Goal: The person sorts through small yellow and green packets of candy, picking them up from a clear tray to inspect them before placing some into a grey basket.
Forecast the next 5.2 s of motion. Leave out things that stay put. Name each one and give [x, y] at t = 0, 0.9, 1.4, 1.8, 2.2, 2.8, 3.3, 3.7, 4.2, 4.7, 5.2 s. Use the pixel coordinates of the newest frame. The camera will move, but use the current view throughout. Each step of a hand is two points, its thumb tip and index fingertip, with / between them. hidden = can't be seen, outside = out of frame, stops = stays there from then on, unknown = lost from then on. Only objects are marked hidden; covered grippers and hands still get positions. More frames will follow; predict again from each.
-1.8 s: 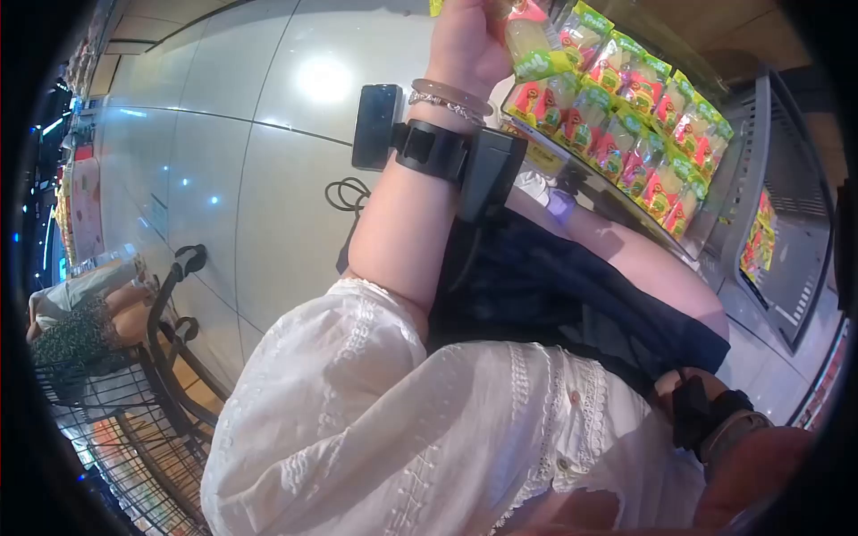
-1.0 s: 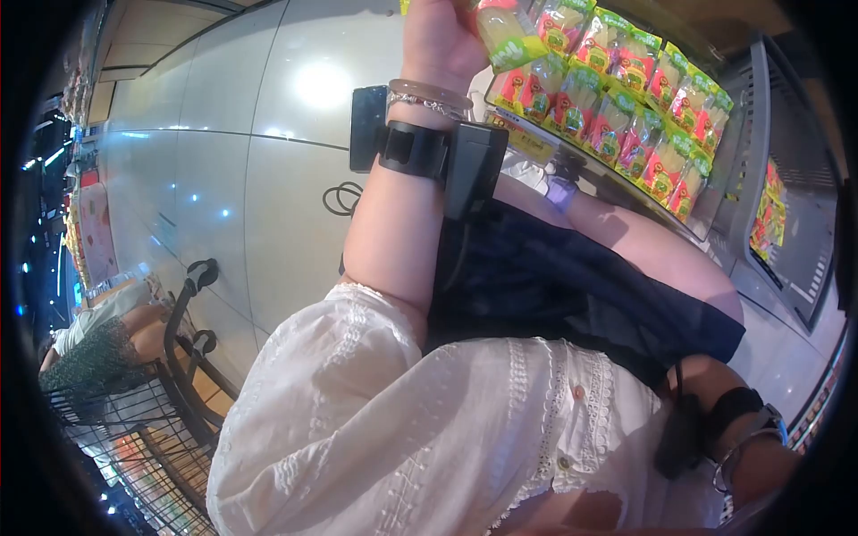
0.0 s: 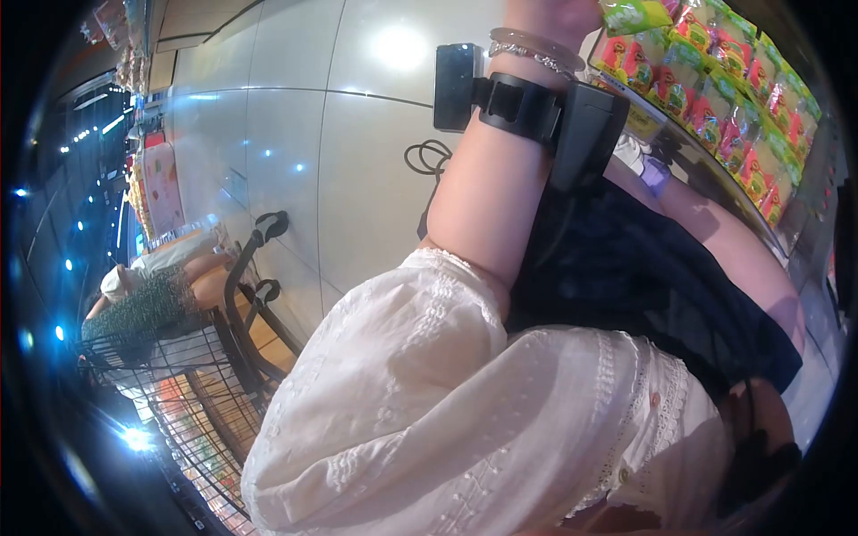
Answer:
bunch of yellow-green candy packets: [633, 13] [629, 5] [621, 3] outside [731, 29] [731, 42] outside outside outside outside outside
yellow-green candy packet: hidden hidden hidden hidden hidden [781, 60] [779, 64] [714, 66] [680, 74] [650, 51] [653, 48]
left hand: outside outside outside outside [760, 37]/[762, 30] [766, 67]/[761, 47] outside outside outside outside outside

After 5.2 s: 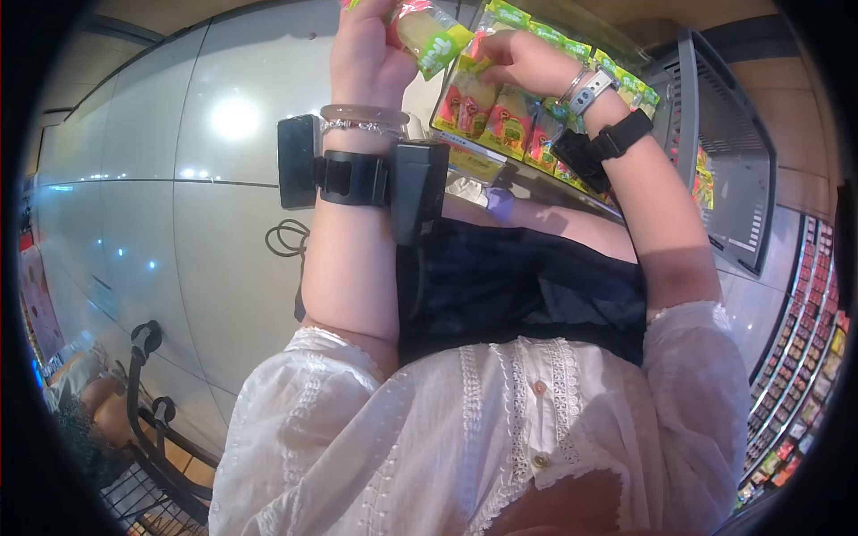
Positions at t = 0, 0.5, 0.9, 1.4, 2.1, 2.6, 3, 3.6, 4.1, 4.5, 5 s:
bunch of yellow-green candy packets: [421, 29] [426, 24] [418, 21] [415, 21] [414, 22] [411, 22] [411, 22] [411, 21] [469, 36] [469, 47] [459, 44]
yellow-green candy packet: [472, 94] [475, 97] [469, 99] [471, 100] [469, 98] [465, 99] [462, 100] [460, 96] [493, 101] [517, 106] [502, 111]
left hand: outside outside outside outside outside outside outside outside [467, 10]/[486, 7] [470, 27]/[478, 26] [451, 12]/[459, 13]
right hand: [486, 82]/[483, 62] [474, 78]/[478, 63] [475, 75]/[488, 49] [517, 135]/[502, 117] [508, 135]/[475, 118] [492, 116]/[471, 115] [465, 109]/[481, 104] [480, 111]/[461, 106] [487, 110]/[495, 98] [527, 106]/[523, 76] [518, 132]/[514, 94]

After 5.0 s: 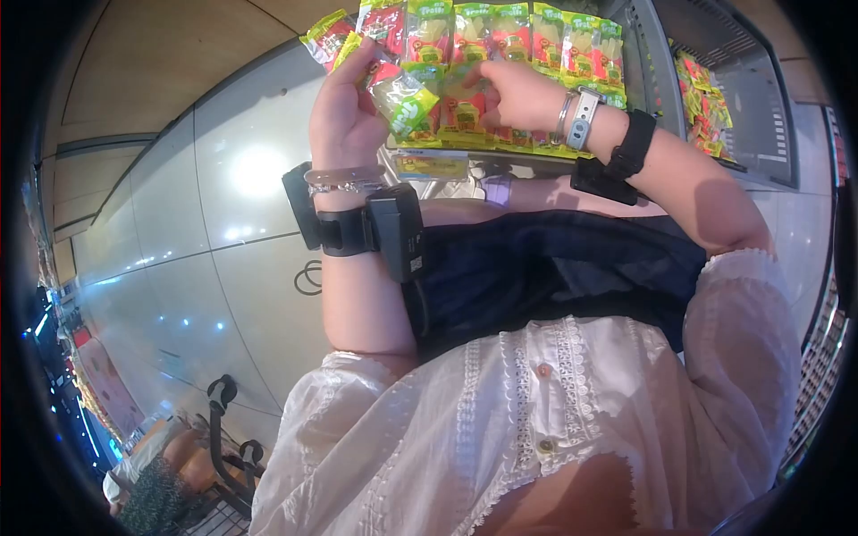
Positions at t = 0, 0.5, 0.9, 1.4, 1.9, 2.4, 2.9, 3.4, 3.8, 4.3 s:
bunch of yellow-green candy packets: [386, 64] [381, 61] [458, 72] [432, 66] [444, 37] [486, 53] [398, 63] [399, 70] [398, 69] [408, 55]
yellow-green candy packet: hidden hidden [523, 76] outside [510, 81] [531, 117] [594, 9] [517, 110] [503, 110] hidden
left hand: [364, 42]/[375, 36] [363, 41]/[376, 36] [480, 74]/[480, 45] [430, 44]/[438, 32] [490, 59]/[466, 24] [528, 95]/[500, 43] [414, 36]/[400, 24] [407, 36]/[394, 24] [401, 37]/[391, 27] [392, 30]/[411, 18]
right hand: [486, 118]/[471, 82] [499, 112]/[485, 81] [533, 44]/[518, 46] [582, 26]/[583, 17] [540, 34]/[542, 23] [540, 80]/[543, 72] [654, 5]/outside [515, 73]/[522, 71] [496, 74]/[498, 65] [464, 107]/[475, 112]

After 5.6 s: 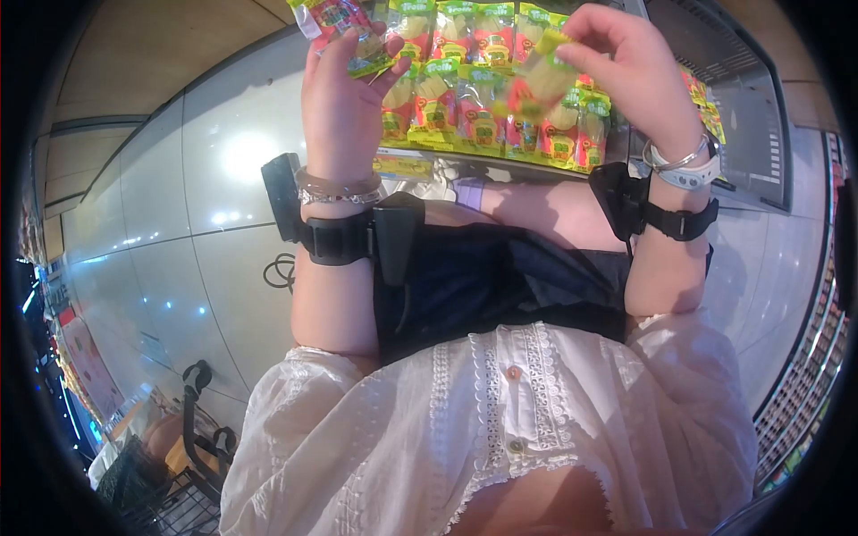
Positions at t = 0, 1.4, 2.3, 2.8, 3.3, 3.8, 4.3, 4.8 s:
yellow-green candy packet: [539, 80] [525, 111] stops
yellow-green candy packet: hidden [487, 53] [570, 115] [560, 118] [566, 128] stops
left hand: [347, 37]/[354, 21] [445, 53]/[454, 51] [526, 120]/[537, 92] [533, 184]/[528, 132] [530, 180]/[541, 137] [515, 92]/[524, 65] [488, 59]/[493, 48] [473, 48]/[482, 33]
right hand: [556, 50]/[561, 37] [543, 22]/[537, 16] [582, 79]/[588, 66] [586, 84]/[576, 70] [621, 77]/[613, 57] [705, 106]/[701, 65] [674, 106]/[685, 75] [730, 85]/[719, 65]

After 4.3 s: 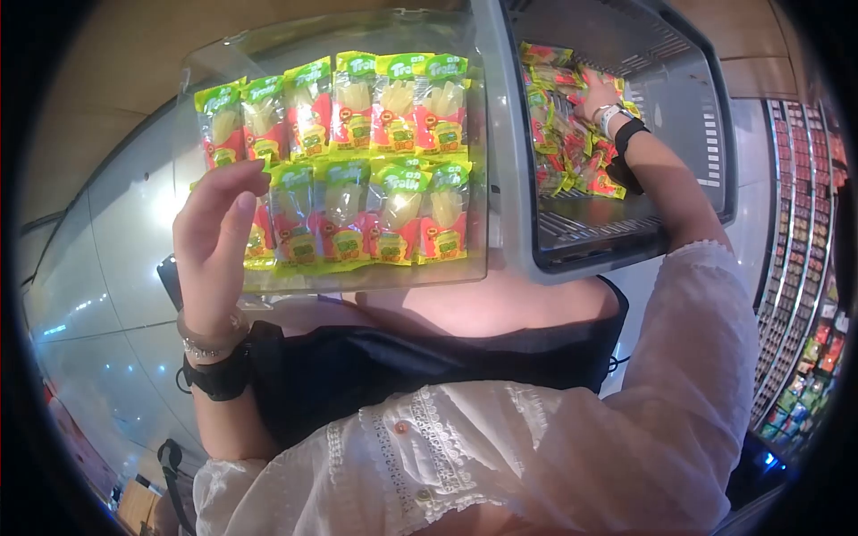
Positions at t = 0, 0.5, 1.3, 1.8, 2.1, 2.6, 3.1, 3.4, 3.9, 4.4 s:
bunch of yellow-green candy packets: hidden [634, 73] [216, 315] [317, 285] [281, 269] [242, 230] [277, 265] [271, 249] [235, 256] [244, 293]
yellow-green candy packet: hidden hidden [177, 199] [322, 185] [347, 192] [437, 212] [369, 280] stops
yellow-green candy packet: hidden hidden hidden hidden hidden hidden [248, 199] [203, 260] [236, 227] [193, 274]
left hand: [249, 197]/[259, 170] [220, 204]/[230, 172] [168, 326]/[184, 210] [296, 276]/[292, 175] [261, 266]/[258, 171] [212, 214]/[216, 153] [283, 277]/[260, 178] [267, 240]/[259, 168] [179, 226]/[203, 157] [201, 282]/[230, 178]
right hand: [575, 110]/[588, 71] [643, 84]/[629, 58] [213, 319]/[177, 249] [255, 207]/[281, 157] [427, 240]/[375, 182] [446, 184]/[434, 170] [249, 219]/[268, 184] [278, 134]/[294, 138] [263, 283]/[205, 269] [295, 225]/[266, 160]

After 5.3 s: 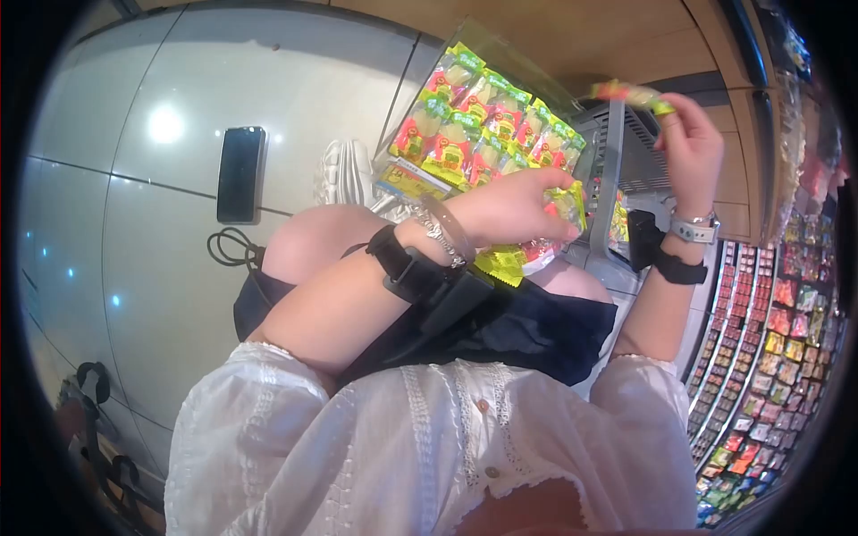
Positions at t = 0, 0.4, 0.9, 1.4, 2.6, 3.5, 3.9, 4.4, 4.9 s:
bunch of yellow-green candy packets: [543, 234] [544, 255] [545, 249] [528, 148] [519, 199] [522, 211] [522, 128] [528, 109] [565, 134]
yellow-green candy packet: [633, 96] [497, 71] [456, 72] stops
yellow-green candy packet: hidden hidden hidden hidden [550, 77] [484, 96] hidden hidden hidden
left hand: [574, 234]/[563, 184] [568, 259]/[574, 215] [566, 263]/[574, 217] [556, 130]/[524, 102] [547, 165]/[545, 145] [547, 199]/[554, 173] [525, 101]/[514, 83] [529, 82]/[538, 81] [561, 123]/[565, 84]
right hand: [650, 117]/[644, 103] [528, 59]/[529, 49] [468, 56]/[470, 38] [524, 28]/[519, 26] [578, 42]/[572, 45] [505, 65]/[507, 33] [554, 73]/[540, 78] [563, 114]/[551, 91] [573, 120]/[547, 134]

